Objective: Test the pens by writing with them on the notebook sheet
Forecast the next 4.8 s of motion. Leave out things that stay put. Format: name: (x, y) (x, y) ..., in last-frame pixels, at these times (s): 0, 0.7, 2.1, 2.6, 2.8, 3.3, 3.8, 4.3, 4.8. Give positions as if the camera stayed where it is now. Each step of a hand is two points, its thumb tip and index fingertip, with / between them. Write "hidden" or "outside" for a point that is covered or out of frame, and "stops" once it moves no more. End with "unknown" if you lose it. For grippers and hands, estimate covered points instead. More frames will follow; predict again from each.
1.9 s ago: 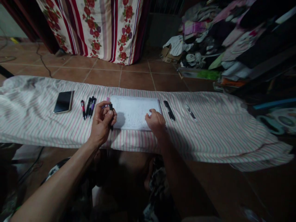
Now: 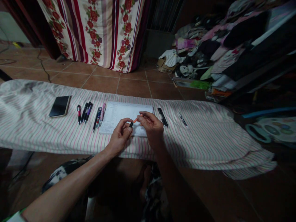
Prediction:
black pen barrel: (129, 128) (129, 128) (125, 133) (126, 135) (125, 134) (125, 131) (126, 133) (124, 135) (126, 139)
orange pen end piece: (136, 120) (135, 121) (132, 123) (133, 129) (132, 127) (131, 128) (132, 128) (132, 124) (133, 126)
left hand: (134, 128)/(133, 122) (133, 128)/(132, 123) (131, 131)/(130, 127) (131, 134)/(130, 131) (130, 133)/(129, 130) (128, 133)/(127, 130) (131, 135)/(133, 127) (129, 133)/(132, 126) (132, 137)/(134, 131)
right hand: (140, 117)/(140, 113) (138, 117)/(139, 114) (132, 121)/(133, 116) (133, 126)/(132, 127) (133, 126)/(132, 127) (130, 123)/(133, 127) (130, 123)/(137, 131) (134, 124)/(131, 119) (131, 123)/(136, 129)

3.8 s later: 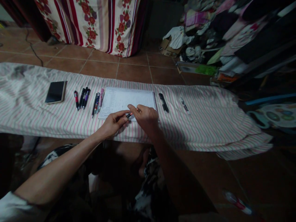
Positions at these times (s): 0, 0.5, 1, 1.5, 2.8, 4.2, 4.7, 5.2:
black pen barrel: (126, 117) (123, 119) (125, 123) (124, 123) (124, 124) (125, 125) (126, 121) (123, 112)
orange pen end piece: (132, 113) (131, 108) (132, 110) (133, 112) hidden (134, 111) (133, 108) (127, 99)
left hand: (130, 120)/(132, 112) (129, 117)/(131, 110) (132, 121)/(134, 115) (130, 120)/(132, 116) (130, 121)/(132, 117) (132, 121)/(135, 123) (134, 116)/(134, 120) (126, 107)/(127, 109)
right hand: (129, 107)/(136, 115) (134, 108)/(130, 103) (131, 106)/(135, 113) (134, 109)/(132, 108) (131, 110)/(132, 112) (134, 106)/(131, 106) (131, 103)/(131, 103) (148, 99)/(143, 94)

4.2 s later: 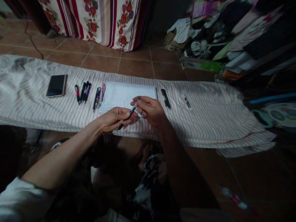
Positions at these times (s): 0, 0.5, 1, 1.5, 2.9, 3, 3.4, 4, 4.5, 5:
black pen barrel: (126, 119) (128, 115) (125, 106) (121, 100) (114, 98) (115, 100) (127, 105) (127, 110) (126, 111) (125, 109)
orange pen end piece: (136, 105) (135, 102) (128, 92) (124, 87) (106, 78) (107, 79) (134, 98) (134, 104) (134, 104) (132, 101)
left hand: (134, 115)/(137, 117) (136, 110)/(135, 114) (128, 100)/(129, 103) (128, 101)/(129, 103) (114, 91)/(115, 91) (116, 92)/(117, 93) (130, 108)/(131, 110) (132, 110)/(130, 117) (132, 109)/(132, 115) (129, 108)/(130, 112)
right hand: (137, 100)/(133, 101) (133, 97)/(132, 98) (151, 93)/(145, 88) (151, 98)/(145, 84) (119, 113)/(117, 112) (120, 113)/(118, 112) (131, 101)/(131, 103) (133, 101)/(132, 106) (134, 101)/(130, 103) (134, 100)/(133, 100)

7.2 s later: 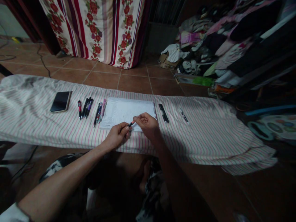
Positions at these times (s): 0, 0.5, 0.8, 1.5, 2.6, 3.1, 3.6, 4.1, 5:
left hand: (130, 127)/(131, 131) (130, 127)/(131, 130) (130, 128)/(131, 131) (130, 128)/(131, 132) (130, 128)/(132, 131) (130, 128)/(131, 131) (130, 128)/(132, 131) (131, 128)/(132, 131) (133, 127)/(133, 123)
right hand: (134, 118)/(136, 119) (136, 117)/(136, 112) (135, 117)/(134, 120) (136, 117)/(137, 119) (136, 117)/(135, 115) (137, 118)/(135, 115) (136, 117)/(137, 116) (138, 117)/(136, 112) (139, 114)/(138, 111)

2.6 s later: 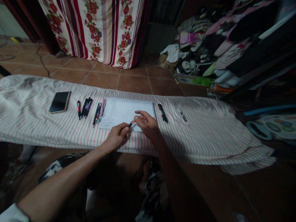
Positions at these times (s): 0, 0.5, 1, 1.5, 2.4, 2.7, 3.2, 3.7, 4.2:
orange pen end piece: (134, 121) (135, 119) (134, 121) (135, 119) (135, 119) (133, 121) (132, 121) (152, 115) hidden
left hand: (130, 128)/(131, 131) (129, 128)/(130, 131) (130, 128)/(131, 131) (130, 128)/(131, 131) (132, 127)/(133, 123) stops
right hand: (135, 117)/(135, 115) (136, 118)/(134, 115) (135, 117)/(136, 116) (137, 117)/(135, 112) (138, 115)/(138, 111) (136, 116)/(136, 113) (134, 117)/(136, 115) (154, 109)/(152, 111) (134, 120)/(129, 119)

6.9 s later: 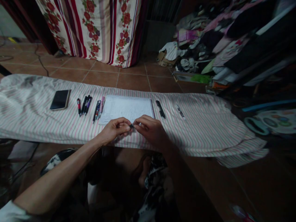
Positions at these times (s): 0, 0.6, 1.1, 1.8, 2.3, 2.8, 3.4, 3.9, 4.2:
black pen barrel: (130, 126) outside hidden (58, 186) (68, 136) (76, 147) outside hidden hidden
left hand: (132, 128)/(131, 126) outside/(100, 210) unknown
right hand: (135, 126)/(133, 128) outside unknown

